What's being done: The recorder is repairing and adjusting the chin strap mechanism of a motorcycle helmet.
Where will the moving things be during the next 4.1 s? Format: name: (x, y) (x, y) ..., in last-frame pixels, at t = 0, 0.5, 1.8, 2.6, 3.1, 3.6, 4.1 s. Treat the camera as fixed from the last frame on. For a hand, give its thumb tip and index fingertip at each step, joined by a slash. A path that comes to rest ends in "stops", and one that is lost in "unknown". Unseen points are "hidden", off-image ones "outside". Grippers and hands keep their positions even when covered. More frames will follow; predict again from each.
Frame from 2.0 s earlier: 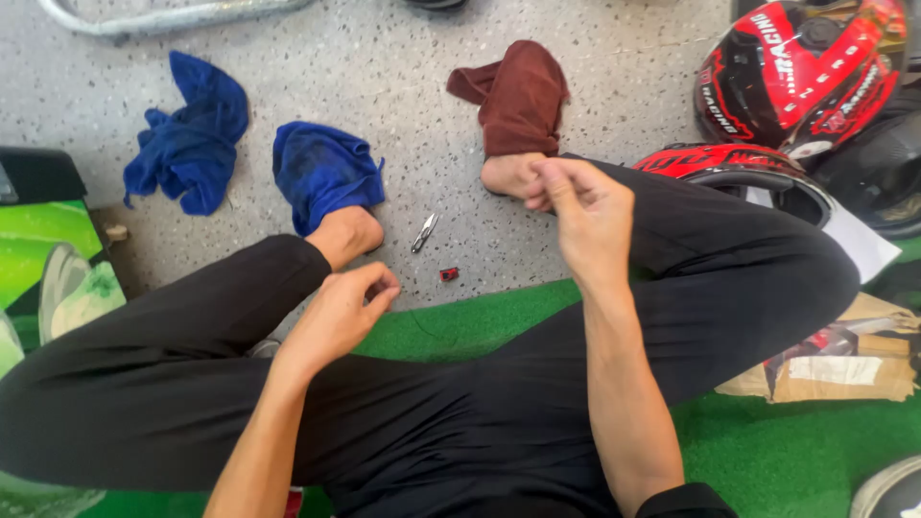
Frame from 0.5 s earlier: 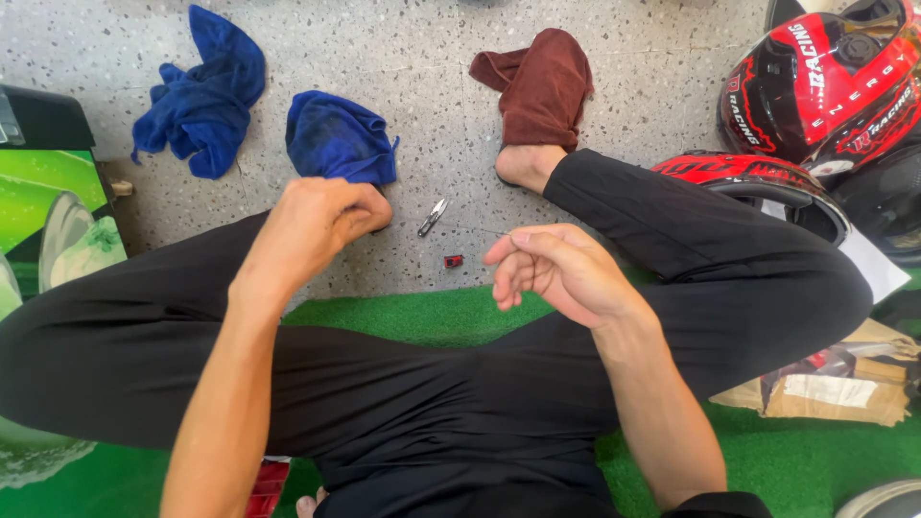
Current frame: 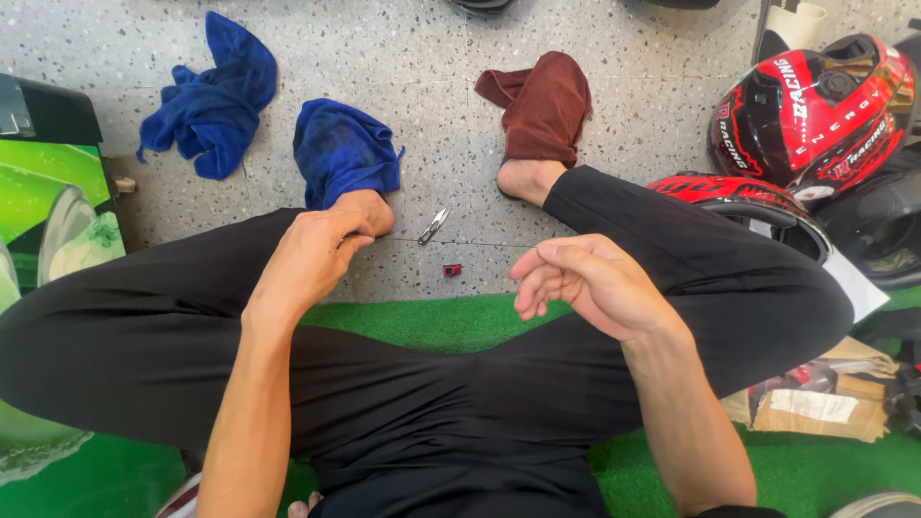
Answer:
needle with black thread: (453, 242) (506, 230) (513, 252) (516, 247) (510, 252) (493, 235) (545, 206)
left hand: (370, 239)/(362, 232) (504, 238)/(527, 217) (494, 243)/(501, 252) (509, 251)/(512, 254) (492, 265)/(492, 249) (476, 260)/(474, 236) (561, 236)/(568, 183)
right hand: (549, 245)/(521, 275) (502, 239)/(487, 276) (530, 269)/(527, 245) (522, 246)/(525, 242) (534, 248)/(527, 236) (508, 220)/(508, 210) (560, 200)/(562, 184)

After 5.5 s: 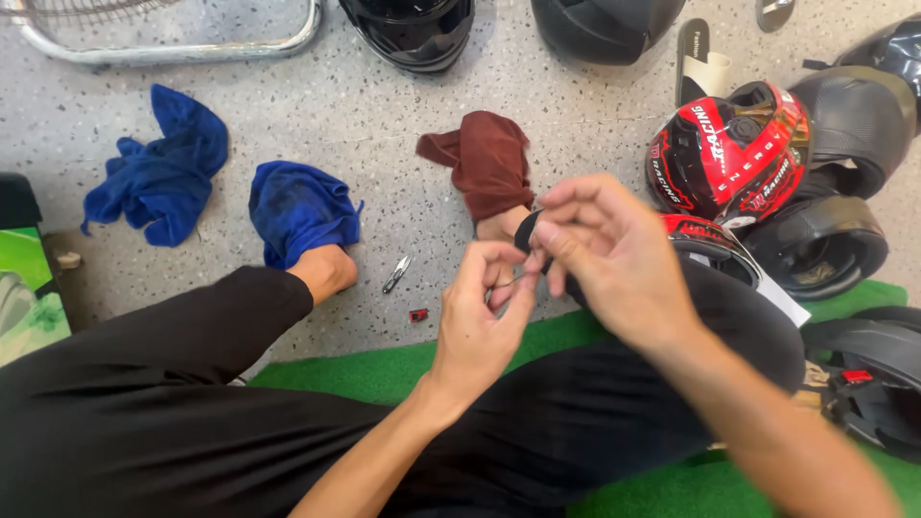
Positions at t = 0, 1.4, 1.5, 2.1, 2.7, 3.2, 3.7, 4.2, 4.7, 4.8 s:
needle with black thread: (518, 276) (505, 206) (510, 196) (490, 178) (476, 163) (473, 159) (467, 162) (473, 155) (467, 149) (467, 150)
left hand: (534, 277)/(518, 261) (498, 216)/(480, 211) (498, 209)/(484, 218) (472, 178)/(481, 188) (456, 166)/(466, 169) (452, 160)/(459, 156) stops
right hand: (551, 227)/(555, 200) (521, 190)/(478, 114) (522, 184)/(489, 112) (539, 194)/(512, 108) (503, 175)/(500, 105) (511, 159)/(509, 100) (498, 166)/(499, 105) (501, 163)/(506, 86) (491, 185)/(487, 116) (491, 181)/(492, 119)

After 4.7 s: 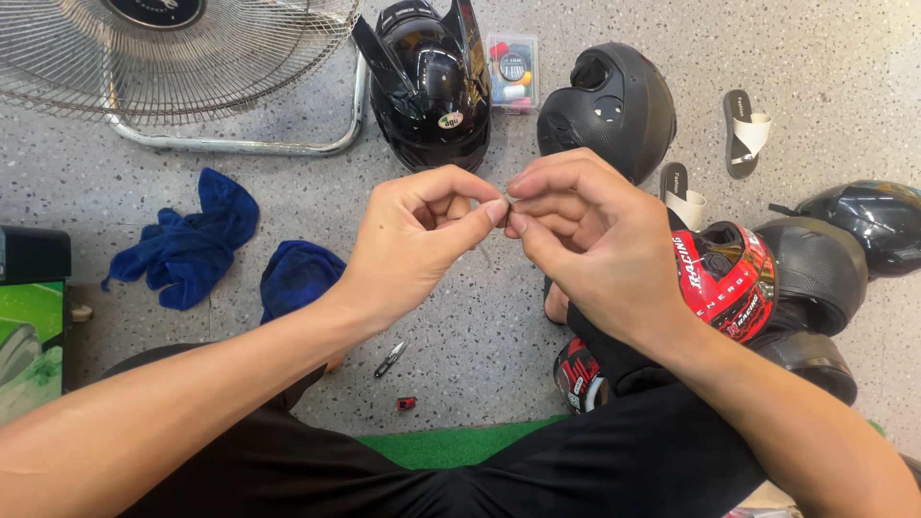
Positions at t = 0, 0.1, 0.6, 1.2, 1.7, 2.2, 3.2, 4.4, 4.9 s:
right hand: (521, 229)/(522, 188) (522, 226)/(525, 189) (521, 224)/(535, 186) (515, 209)/(524, 189) (533, 205)/(565, 176) (542, 206)/(559, 176) (526, 209)/(552, 174) (521, 210)/(510, 195) (521, 215)/(512, 198)

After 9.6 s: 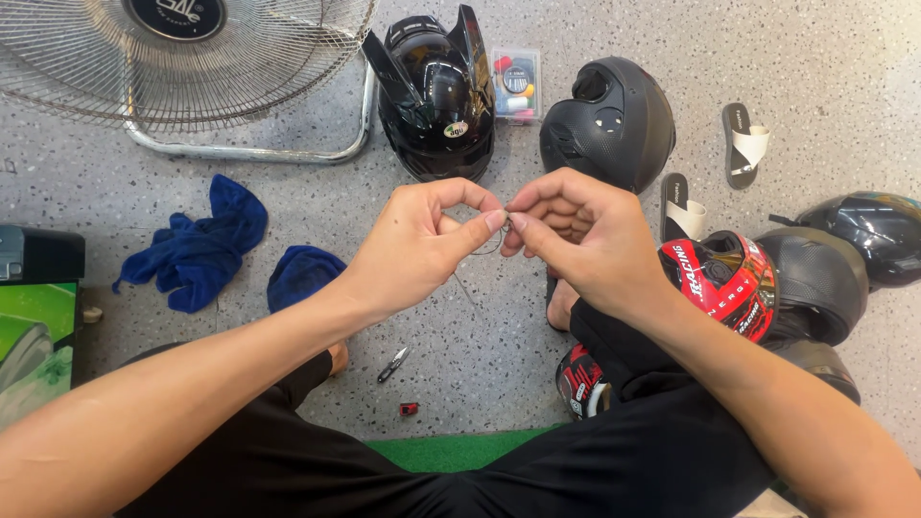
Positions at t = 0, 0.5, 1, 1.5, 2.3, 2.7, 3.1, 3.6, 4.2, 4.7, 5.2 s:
left hand: (498, 221)/(497, 227) (495, 214)/(496, 226) (495, 217)/(495, 231) (495, 216)/(497, 227) (496, 218)/(495, 227) (502, 229)/(504, 234) (494, 229)/(492, 239) (490, 223)/(498, 227) (470, 212)/(476, 221) (481, 227)/(484, 236) (463, 231)/(460, 224)
right hand: (521, 223)/(514, 214) (517, 234)/(507, 212) (525, 229)/(510, 211) (524, 230)/(508, 210) (534, 218)/(523, 206) (538, 210)/(524, 199) (539, 213)/(524, 201) (533, 219)/(520, 209) (546, 199)/(533, 199) (529, 220)/(513, 195) (536, 241)/(529, 241)

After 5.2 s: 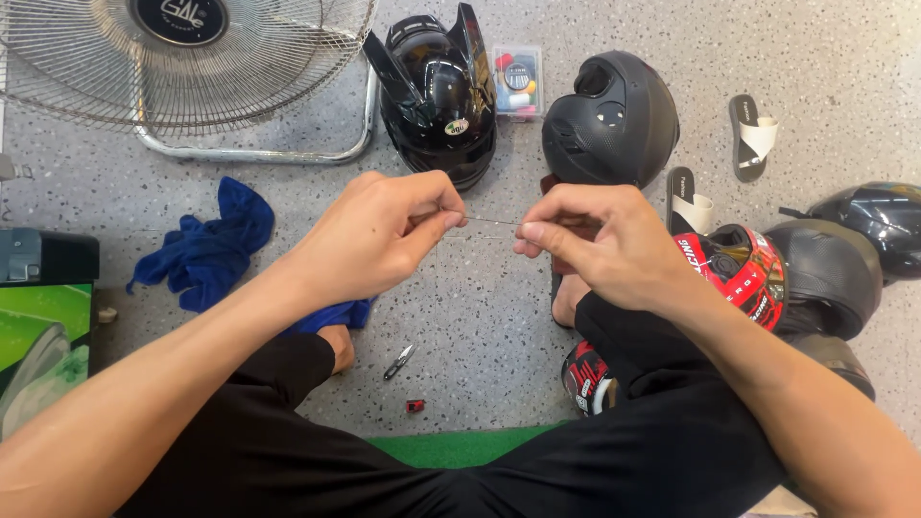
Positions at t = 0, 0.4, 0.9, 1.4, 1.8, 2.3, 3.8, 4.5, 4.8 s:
needle with black thread: (491, 220) (492, 249) hidden hidden hidden hidden hidden hidden hidden
glossy black horned helmet: (437, 101) (437, 101) (437, 101) (437, 101) (446, 78) (504, 170) (538, 235) (549, 216) (560, 209)
left hand: (456, 224)/(454, 219) (471, 247)/(470, 253) (419, 231)/(436, 234) (441, 255)/(448, 259) (427, 254)/(437, 254) (432, 254)/(419, 242) (466, 260)/(461, 254) (479, 260)/(478, 266) (478, 265)/(482, 270)
right hand: (529, 234)/(524, 234) (511, 270)/(496, 213) (593, 139)/(600, 132) (503, 201)/(509, 173) (450, 197)/(456, 178) (577, 215)/(548, 222) (471, 280)/(481, 263) (494, 273)/(499, 254) (517, 266)/(516, 247)

